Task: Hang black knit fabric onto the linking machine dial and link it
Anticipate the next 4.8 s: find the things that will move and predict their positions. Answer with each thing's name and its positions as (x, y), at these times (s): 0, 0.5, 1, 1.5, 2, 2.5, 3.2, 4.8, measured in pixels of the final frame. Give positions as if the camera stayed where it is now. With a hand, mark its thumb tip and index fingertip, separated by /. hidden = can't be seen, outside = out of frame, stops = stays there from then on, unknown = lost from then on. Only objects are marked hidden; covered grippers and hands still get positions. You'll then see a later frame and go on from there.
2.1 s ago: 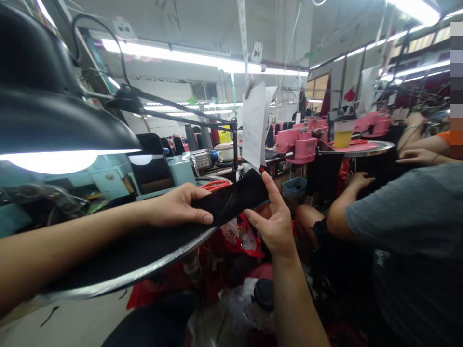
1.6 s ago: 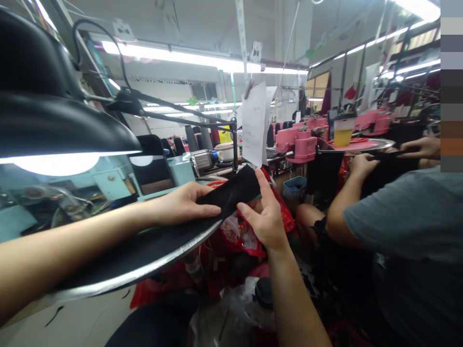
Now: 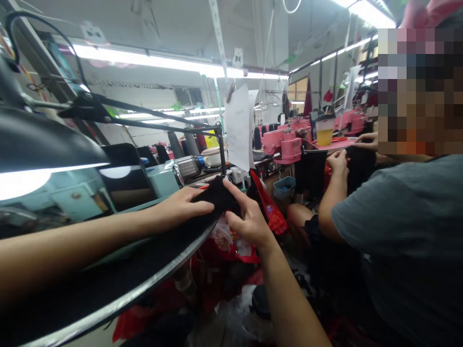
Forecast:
black knit fabric strip: (148, 255) (149, 258) (150, 255) (157, 251) (160, 248) (156, 250) (75, 319) (75, 319)
left hand: (216, 212)/(217, 212) (219, 215)/(219, 216) (218, 211)/(215, 212) (223, 207)/(220, 208) (222, 208)/(223, 205) (220, 208)/(222, 204) unknown
right hand: (224, 213)/(224, 179) (233, 208)/(245, 174) (224, 207)/(224, 179) (234, 200)/(241, 175) (231, 198)/(237, 169) unknown

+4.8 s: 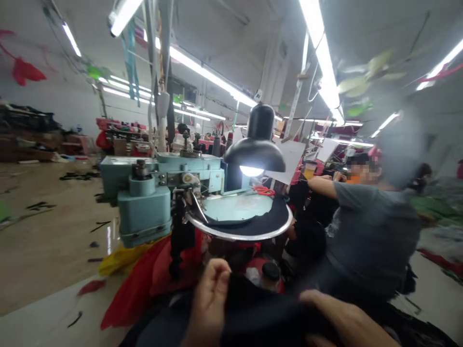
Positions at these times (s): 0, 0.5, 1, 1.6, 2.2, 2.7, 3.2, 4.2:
large black knit panel: (257, 313) (204, 274) (195, 262) (194, 260) (194, 263) (193, 263) (194, 248) (196, 252)
left hand: (227, 275)/(234, 277) (195, 246)/(201, 250) (200, 243)/(198, 247) (194, 247)/(195, 248) (195, 248)/(197, 250) (200, 246)/(201, 249) (201, 234)/(201, 239) (193, 241)/(195, 233)
right hand: (310, 338)/(303, 319) (224, 290)/(208, 265) (201, 252)/(195, 248) (211, 252)/(207, 248) (208, 254)/(206, 248) (202, 257)/(202, 247) (209, 247)/(208, 237) (209, 242)/(207, 236)

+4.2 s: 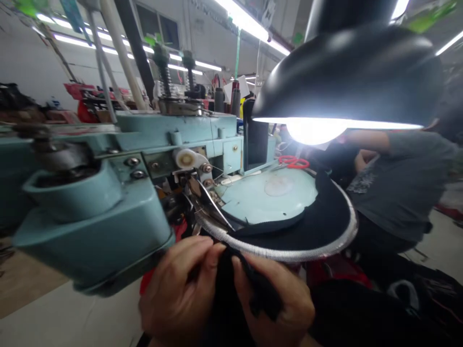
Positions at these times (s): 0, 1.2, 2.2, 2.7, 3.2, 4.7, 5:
large black knit panel: (228, 304) (233, 316) (245, 304) (246, 309) (248, 310) outside outside
left hand: (213, 253)/(215, 242) (219, 260)/(230, 244) (231, 258)/(246, 248) (218, 273)/(244, 268) (228, 257)/(247, 263) (327, 197)/(309, 194) (331, 216)/(297, 211)
right hand: (241, 263)/(239, 260) (251, 263)/(252, 268) (264, 316)/(260, 283) (251, 259)/(250, 255) (255, 259)/(246, 267) outside/(367, 334) outside

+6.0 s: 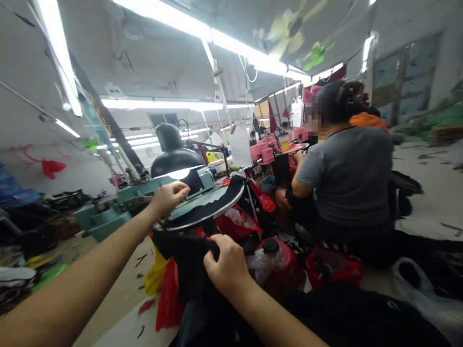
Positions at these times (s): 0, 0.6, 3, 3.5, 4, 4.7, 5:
large black knit panel: (190, 268) (204, 264) (194, 271) (196, 272) (197, 270) (198, 267) (200, 265)
left hand: (192, 193)/(189, 192) (179, 196)/(177, 196) unknown
right hand: (211, 252)/(208, 242) (226, 255)/(219, 247) (215, 288)/(206, 288) (217, 288)/(207, 288) (217, 288)/(207, 287) (216, 287)/(208, 286) (218, 281)/(210, 282)

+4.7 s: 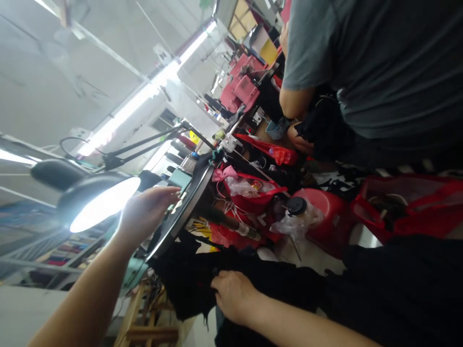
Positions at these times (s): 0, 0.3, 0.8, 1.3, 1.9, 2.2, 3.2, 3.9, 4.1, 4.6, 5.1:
large black knit panel: (194, 281) (194, 280) (193, 279) (191, 279) (191, 277) (196, 277) (197, 286) (183, 298) (184, 291) (185, 281) (185, 277)
left hand: (179, 198)/(179, 194) (188, 193)/(186, 191) (189, 182)/(187, 182) (190, 177)/(186, 178) (196, 165)/(195, 165) (191, 164)/(193, 164) (129, 265)/(132, 257) (153, 230)/(159, 226) (167, 214)/(172, 212) (181, 196)/(181, 199) (192, 177)/(190, 186)
right hand: (218, 295)/(213, 292) (220, 287)/(215, 287) (219, 285)/(212, 284) (220, 285)/(210, 281) (223, 280)/(212, 276) (223, 281)/(212, 278) (218, 285)/(214, 284) (200, 289)/(197, 287) (199, 288)/(196, 288) (204, 273)/(198, 273) (209, 262)/(200, 263)

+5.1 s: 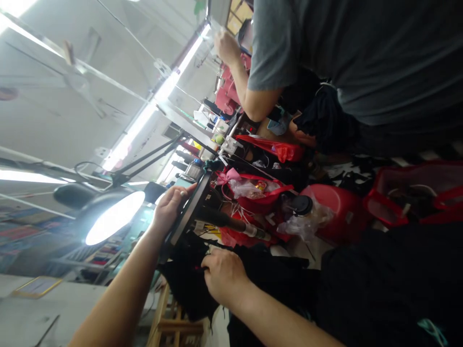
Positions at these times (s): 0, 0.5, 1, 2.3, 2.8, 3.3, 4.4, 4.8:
black knit fabric strip: (192, 200) (192, 200) (192, 200) (192, 200) (192, 200) (193, 216) (185, 231) (185, 231)
large black knit panel: (190, 281) (190, 278) (189, 279) (211, 270) (211, 257) (211, 257) (208, 290) (202, 283)
small white chalk piece: hidden hidden hidden hidden (189, 181) (186, 181) (183, 213) (183, 213)
left hand: (184, 190)/(186, 196) (183, 187)/(184, 193) (196, 177)/(194, 184) (184, 179)/(186, 185) (177, 178)/(184, 183) (172, 178)/(179, 182) (125, 301)/(132, 289) unknown
right hand: (209, 269)/(201, 269) (210, 266)/(202, 266) (210, 265)/(202, 264) (225, 245)/(226, 246) (212, 173)/(212, 172) (199, 162)/(194, 159) (192, 281)/(191, 266) (192, 285)/(199, 282)

